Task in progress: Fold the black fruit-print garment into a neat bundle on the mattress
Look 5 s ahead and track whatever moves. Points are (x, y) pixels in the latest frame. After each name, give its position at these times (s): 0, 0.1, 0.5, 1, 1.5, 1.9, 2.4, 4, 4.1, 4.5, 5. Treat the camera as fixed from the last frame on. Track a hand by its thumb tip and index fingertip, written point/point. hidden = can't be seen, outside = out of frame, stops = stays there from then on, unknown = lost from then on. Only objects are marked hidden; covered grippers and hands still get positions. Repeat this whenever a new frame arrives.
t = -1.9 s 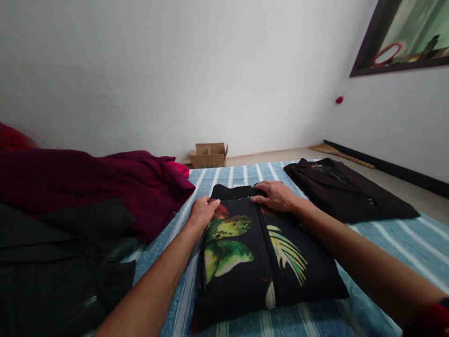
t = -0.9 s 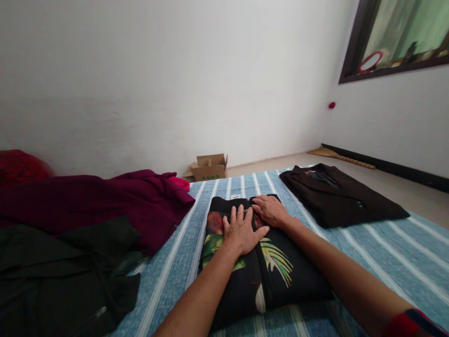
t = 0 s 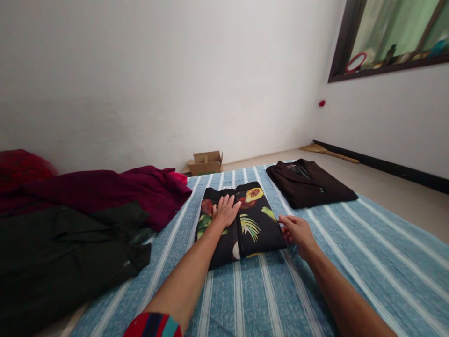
right hand: (278, 216)/(277, 223) (279, 217)/(279, 223) (278, 229)/(278, 221) (280, 235)/(277, 219) (278, 236)/(277, 221) (279, 236)/(277, 222) (277, 233)/(276, 221) (274, 226)/(275, 222) (273, 222)/(275, 222) (260, 200)/(262, 204) (256, 195)/(253, 195)

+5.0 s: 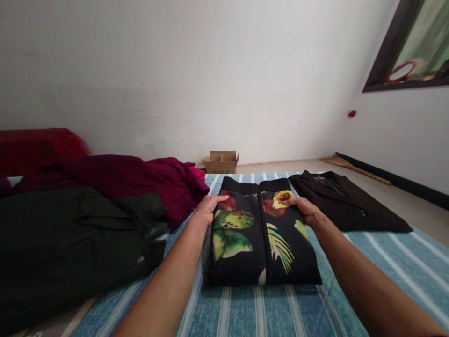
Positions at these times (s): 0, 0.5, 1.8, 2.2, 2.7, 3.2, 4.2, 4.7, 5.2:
black fruit-print garment: (261, 232) (278, 275) (279, 314) (279, 310) (281, 299) (282, 311) (283, 315) (284, 308) (281, 303)
left hand: (230, 197)/(230, 198) (217, 278)/(226, 264) (217, 327)/(212, 300) outside/(216, 302) outside/(221, 311) outside/(218, 312) outside/(216, 318) outside/(295, 303) outside/(297, 309)
right hand: (282, 204)/(279, 203) (327, 257)/(319, 246) (328, 290)/(339, 308) (331, 298)/(342, 308) (329, 296)/(339, 300) (333, 300)/(344, 308) (335, 305)/(349, 313) (335, 305)/(349, 315) (344, 297)/(352, 322)

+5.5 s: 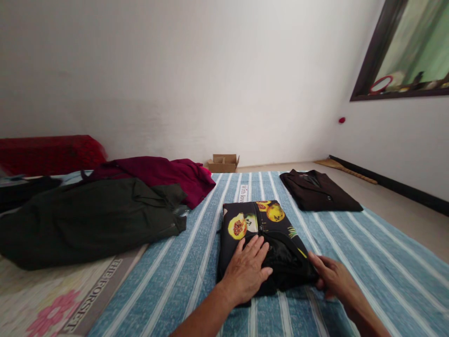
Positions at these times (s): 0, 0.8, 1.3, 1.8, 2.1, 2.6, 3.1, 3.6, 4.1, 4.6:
left hand: (272, 271)/(270, 245) (269, 271)/(270, 245) (269, 269)/(270, 245) (269, 267)/(270, 248) (268, 269)/(272, 253) (269, 274)/(275, 257) (269, 275)/(275, 256) (269, 268)/(273, 265) (247, 201)/(244, 195) (252, 205)/(244, 208)
right hand: (306, 254)/(307, 264) (298, 271)/(297, 269) (290, 269)/(292, 267) (282, 269)/(284, 266) (281, 272)/(284, 270) (281, 273)/(284, 270) (281, 273)/(283, 268) (280, 266)/(279, 264) (276, 261)/(276, 262) (273, 259)/(277, 264)

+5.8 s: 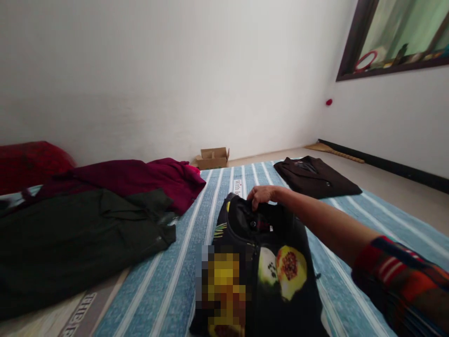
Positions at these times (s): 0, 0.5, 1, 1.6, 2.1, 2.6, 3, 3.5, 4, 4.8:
black fruit-print garment: (258, 267) (256, 259) (257, 254) (260, 267) stops
right hand: (254, 209)/(250, 209) (251, 212)/(247, 212) (262, 218)/(258, 221) (294, 228)/(290, 225) (300, 227)/(302, 236) (297, 236)/(305, 242) (296, 235)/(304, 241) (295, 236)/(304, 242) (296, 231)/(302, 241) (296, 229)/(302, 239)

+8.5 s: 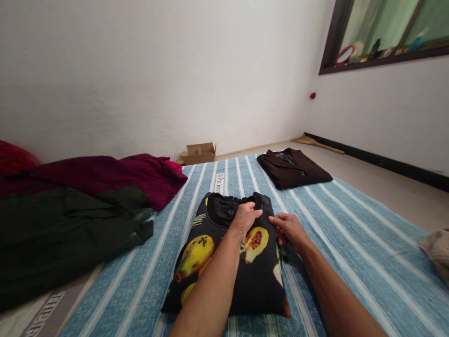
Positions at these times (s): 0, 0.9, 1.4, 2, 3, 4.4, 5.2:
left hand: (265, 213)/(263, 211) (263, 209)/(256, 214) (262, 210)/(259, 214) (257, 210)/(257, 201) (257, 209)/(257, 202) (258, 208)/(260, 212) (253, 209)/(249, 215)
right hand: (269, 217)/(276, 227) (268, 217)/(277, 228) (268, 217)/(276, 228) (269, 217)/(275, 228) (269, 216)/(275, 228) (267, 219)/(272, 223) (262, 230)/(259, 226)

